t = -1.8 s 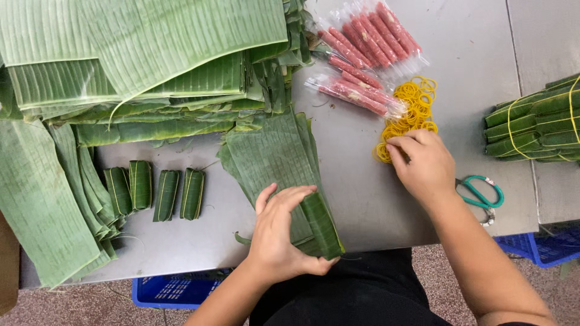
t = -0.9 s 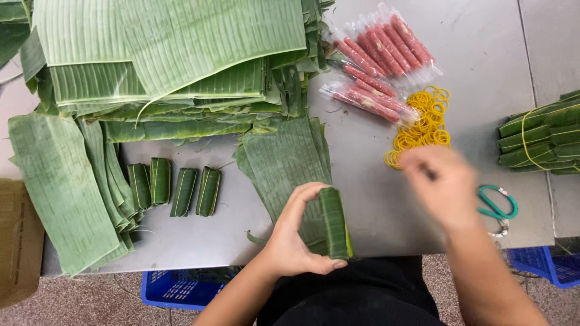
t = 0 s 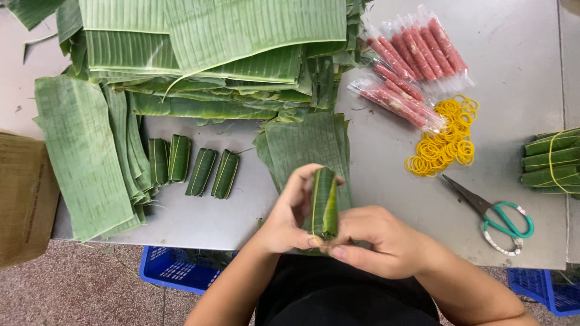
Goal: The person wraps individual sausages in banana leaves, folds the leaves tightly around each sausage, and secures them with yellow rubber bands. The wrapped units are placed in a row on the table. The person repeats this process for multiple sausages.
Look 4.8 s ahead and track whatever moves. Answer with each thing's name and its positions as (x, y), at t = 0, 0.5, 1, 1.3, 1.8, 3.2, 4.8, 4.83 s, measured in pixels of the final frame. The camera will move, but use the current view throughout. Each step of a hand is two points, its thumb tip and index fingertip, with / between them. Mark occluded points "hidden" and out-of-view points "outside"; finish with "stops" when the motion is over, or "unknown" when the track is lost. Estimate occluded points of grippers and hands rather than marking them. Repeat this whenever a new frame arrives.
banana leaf roll: (324, 203) (271, 171) (311, 211) (315, 218) (233, 212) (180, 171) stops
yellow rubber band: (314, 206) (311, 207) (310, 211) (306, 218) (231, 212) hidden (181, 172) (181, 172)
large banana leaf piece: (254, 27) (254, 27) (254, 27) (254, 27) (254, 27) (260, 117) (459, 62) (454, 67)
pale banana leaf piece: (122, 16) (122, 16) (122, 16) hidden hidden (146, 104) (9, 135) outside
left hand: (319, 245)/(322, 166) (284, 205)/(286, 160) (331, 244)/(286, 172) (324, 262)/(298, 178) (240, 247)/(218, 181) (205, 160)/(232, 141) (22, 179)/(3, 177) (23, 177)/(12, 173)
right hand: (338, 249)/(333, 249) (349, 258)/(346, 252) (336, 228)/(310, 212) (327, 234)/(303, 204) (280, 189)/(276, 184) (311, 204)/(289, 202) (429, 158)/(433, 144) (429, 158)/(433, 144)

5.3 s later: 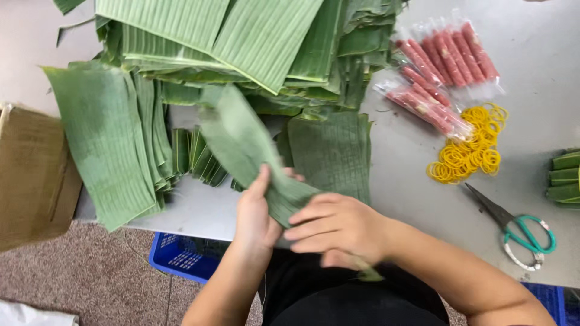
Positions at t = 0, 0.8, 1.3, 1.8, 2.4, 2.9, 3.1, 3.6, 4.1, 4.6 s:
large banana leaf piece: (254, 154) (222, 145) (341, 176) (341, 182) (325, 229) (325, 166) (332, 172) (330, 172) (333, 170) (334, 162)
pink sausage in plastic: (422, 110) (422, 110) (422, 110) (422, 110) (422, 110) (410, 108) (408, 109) (331, 199) (334, 195) hidden
left hand: (253, 165)/(275, 159) (237, 226)/(239, 233) (312, 182)/(336, 173) (327, 194)/(339, 176) (321, 175)/(339, 181) (324, 204)/(343, 186) (334, 220)/(343, 194) (306, 199)/(309, 200) (321, 199)/(316, 198) (332, 185)/(331, 177)
right hand: (322, 250)/(310, 240) (302, 222)/(314, 215) (366, 203)/(356, 194) (356, 202)/(358, 184) (352, 231)/(330, 213) (423, 122)/(435, 116) (414, 135)/(419, 129) (354, 198)/(355, 206) (347, 197)/(355, 192) (344, 191)/(343, 179)

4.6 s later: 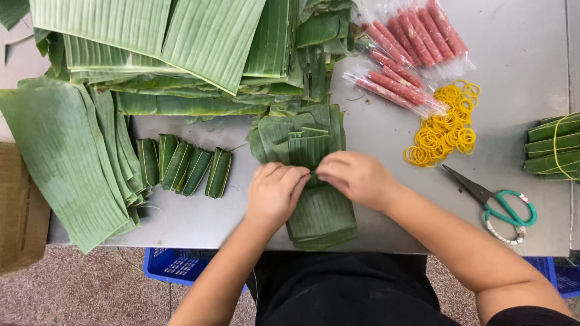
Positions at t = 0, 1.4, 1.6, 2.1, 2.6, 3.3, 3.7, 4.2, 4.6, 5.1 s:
large banana leaf piece: (308, 156) (309, 172) (307, 174) (306, 182) hidden hidden hidden hidden hidden hidden
banana leaf wrapper: (315, 195) (315, 195) (315, 195) (304, 170) (305, 170) (293, 138) (281, 139) (295, 211) (306, 213) (310, 214)
left hand: (308, 180)/(306, 172) (306, 181)/(303, 174) (303, 180)/(302, 172) (303, 193)/(299, 182) (302, 184)/(296, 171) (293, 151)/(287, 131) (287, 146)/(279, 123) (305, 209)/(307, 177) (321, 219)/(304, 163) (327, 239)/(311, 174)
right hand: (321, 185)/(319, 172) (322, 194)/(322, 177) (318, 199)/(311, 178) (318, 199)/(311, 182) (312, 184)/(308, 166) (308, 153)/(299, 134) (299, 146)/(296, 115) (323, 214)/(314, 172) (330, 243)/(313, 197) (329, 234)/(313, 189)

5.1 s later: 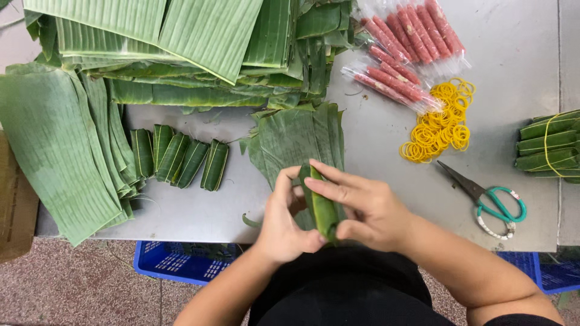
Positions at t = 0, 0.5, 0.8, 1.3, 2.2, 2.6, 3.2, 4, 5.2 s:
banana leaf wrapper: (321, 203) (329, 231) (335, 228) (344, 225) (349, 227) (344, 222) (311, 200) (333, 223) (302, 200)
yellow rubber band: hidden hidden hidden hidden hidden (445, 165) (329, 198) (336, 182) (306, 204)
left hand: (326, 235)/(311, 171) (319, 237)/(337, 182) (314, 230)/(359, 208) (333, 262)/(341, 195) (354, 261)/(339, 189) (347, 260)/(336, 180) (307, 236)/(315, 166) (327, 253)/(317, 181) (322, 231)/(271, 168)
right hand: (329, 231)/(313, 185) (330, 237)/(320, 230) (321, 241)/(319, 221) (349, 206)/(339, 200) (406, 158)/(414, 146) (444, 148)/(443, 146) (341, 191)/(340, 200) (346, 175)/(342, 188) (326, 215)/(297, 195)

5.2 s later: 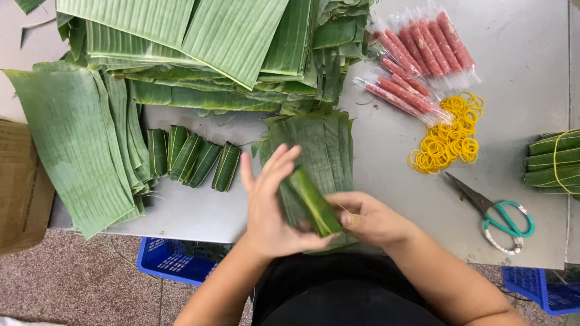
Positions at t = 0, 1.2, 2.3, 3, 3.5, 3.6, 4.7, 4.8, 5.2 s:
banana leaf wrapper: (314, 202) (201, 156) stops
yellow rubber band: (317, 206) (202, 155) stops
split banana leaf piece: (193, 29) (199, 21) (527, 57) (282, 152) (267, 158) (262, 161) (311, 199) (322, 175) (331, 181)
pink sausage in plastic: (404, 94) (404, 94) (404, 94) (404, 94) (404, 94) (404, 94) (404, 94) (408, 101) (421, 105)
left hand: (334, 233)/(290, 168) (190, 194)/(186, 153) (260, 25)/(250, 5) (214, 145)/(255, 144) (270, 163)/(297, 152) (263, 165)/(286, 155) (289, 196)/(295, 176) (312, 211)/(322, 199) (336, 258)/(339, 212)
right hand: (339, 217)/(309, 197) (241, 84)/(225, 64) (440, 200)/(443, 172) (385, 226)/(370, 226) (324, 213)/(319, 217) (324, 212)/(322, 223) (408, 122)/(413, 114) (419, 115)/(427, 103) (426, 114)/(438, 111)

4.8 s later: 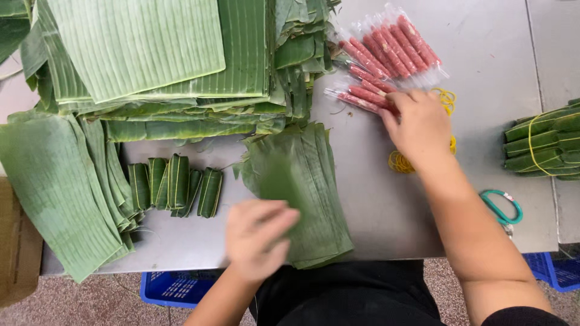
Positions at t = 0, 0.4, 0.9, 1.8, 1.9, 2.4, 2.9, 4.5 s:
split banana leaf piece: (281, 186) (300, 188) (296, 187) (300, 180) stops
pink sausage in plastic: (372, 97) (384, 99) (332, 145) (301, 205) (301, 206) (298, 199) (300, 200) (299, 193)
left hand: (286, 220)/(292, 207) (322, 261)/(318, 215) (306, 227)/(298, 203) (277, 213)/(278, 201) (278, 211)/(278, 202) (242, 224)/(243, 215) (12, 208)/(1, 200) (15, 213)/outside
right hand: (384, 109)/(389, 96) (390, 106)/(401, 102) (362, 162)/(361, 153) (325, 212)/(320, 203) (322, 214)/(319, 203) (317, 209)/(318, 206) (320, 212)/(322, 204) (326, 200)/(322, 198)

